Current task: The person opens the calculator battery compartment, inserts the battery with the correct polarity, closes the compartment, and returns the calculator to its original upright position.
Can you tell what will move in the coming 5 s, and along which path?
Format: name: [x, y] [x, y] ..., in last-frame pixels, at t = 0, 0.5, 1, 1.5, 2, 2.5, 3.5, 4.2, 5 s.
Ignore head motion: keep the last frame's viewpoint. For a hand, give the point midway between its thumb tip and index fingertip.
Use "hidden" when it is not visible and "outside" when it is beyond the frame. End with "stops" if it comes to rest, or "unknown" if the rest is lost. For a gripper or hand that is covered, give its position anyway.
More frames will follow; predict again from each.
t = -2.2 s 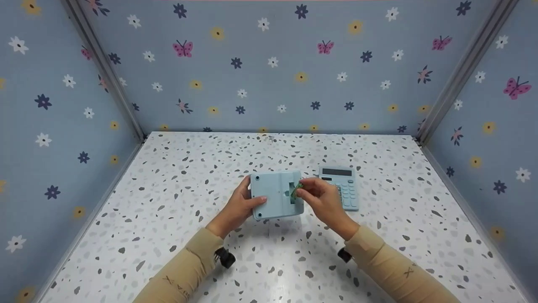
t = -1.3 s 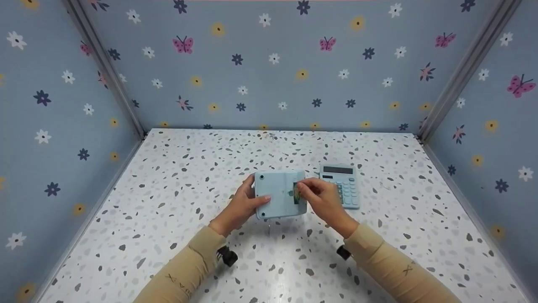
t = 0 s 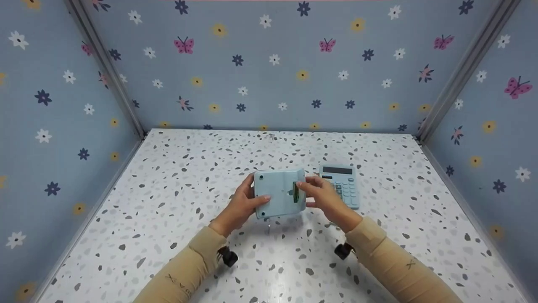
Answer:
right hand: [293, 177] [293, 179] [292, 180] [292, 181] [295, 183] [300, 181] [315, 192] [323, 204] [327, 216]

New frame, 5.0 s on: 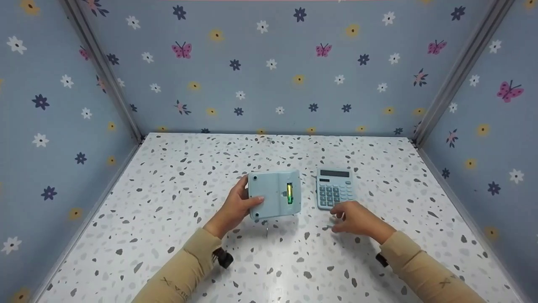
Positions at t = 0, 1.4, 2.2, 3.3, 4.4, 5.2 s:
small light blue battery cover: [335, 226] [334, 226] [331, 208] [321, 194] [304, 192] [303, 192]
right hand: [325, 219] [327, 226] [320, 207] [309, 191] [294, 188] [293, 187]

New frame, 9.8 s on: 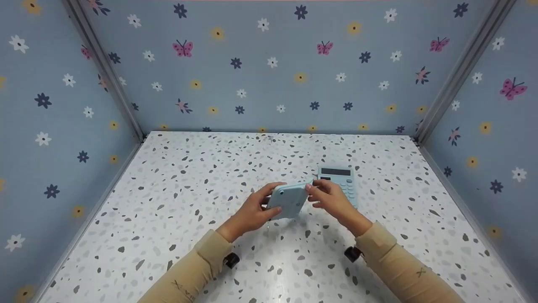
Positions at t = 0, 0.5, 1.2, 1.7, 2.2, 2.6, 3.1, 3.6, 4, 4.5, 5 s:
light blue calculator: [288, 200] [294, 202] [295, 200] [296, 199] [290, 195] [288, 195] [286, 190] [283, 183] [274, 169] [266, 161] [259, 160]
left hand: [279, 192] [285, 199] [291, 213] [286, 209] [272, 198] [267, 198] [265, 196] [262, 188] [255, 175] [247, 169] [241, 168]
right hand: [302, 181] [301, 183] [303, 187] [305, 180] [305, 175] [301, 174] [301, 171] [298, 166] [291, 161] [281, 160] [272, 160]

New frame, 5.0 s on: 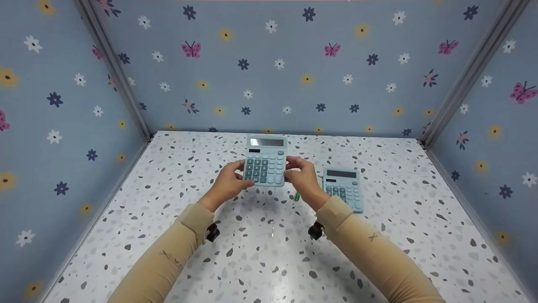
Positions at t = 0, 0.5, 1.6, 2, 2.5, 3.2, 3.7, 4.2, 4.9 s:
light blue calculator: [265, 161] [261, 169] [256, 186] stops
left hand: [247, 168] [244, 177] [238, 191] [236, 191] [238, 178] [249, 167] [258, 168] [265, 169] [278, 171]
right hand: [278, 162] [273, 170] [270, 185] [269, 185] [270, 178] [288, 165] [305, 165] [319, 170] [335, 169]

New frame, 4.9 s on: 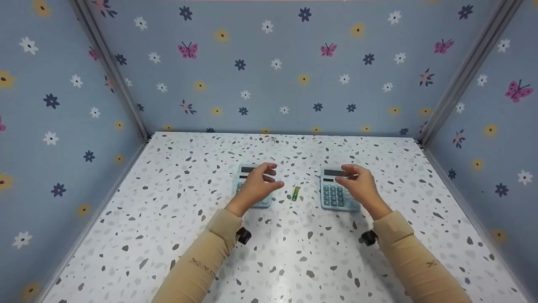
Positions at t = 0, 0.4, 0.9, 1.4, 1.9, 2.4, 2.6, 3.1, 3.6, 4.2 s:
left hand: [275, 171] [284, 173] [293, 175] [302, 178] [310, 182] [317, 189] [318, 191] [320, 195] [319, 202] [317, 202]
right hand: [332, 169] [338, 169] [344, 170] [349, 170] [355, 172] [355, 175] [355, 176] [352, 177] stops

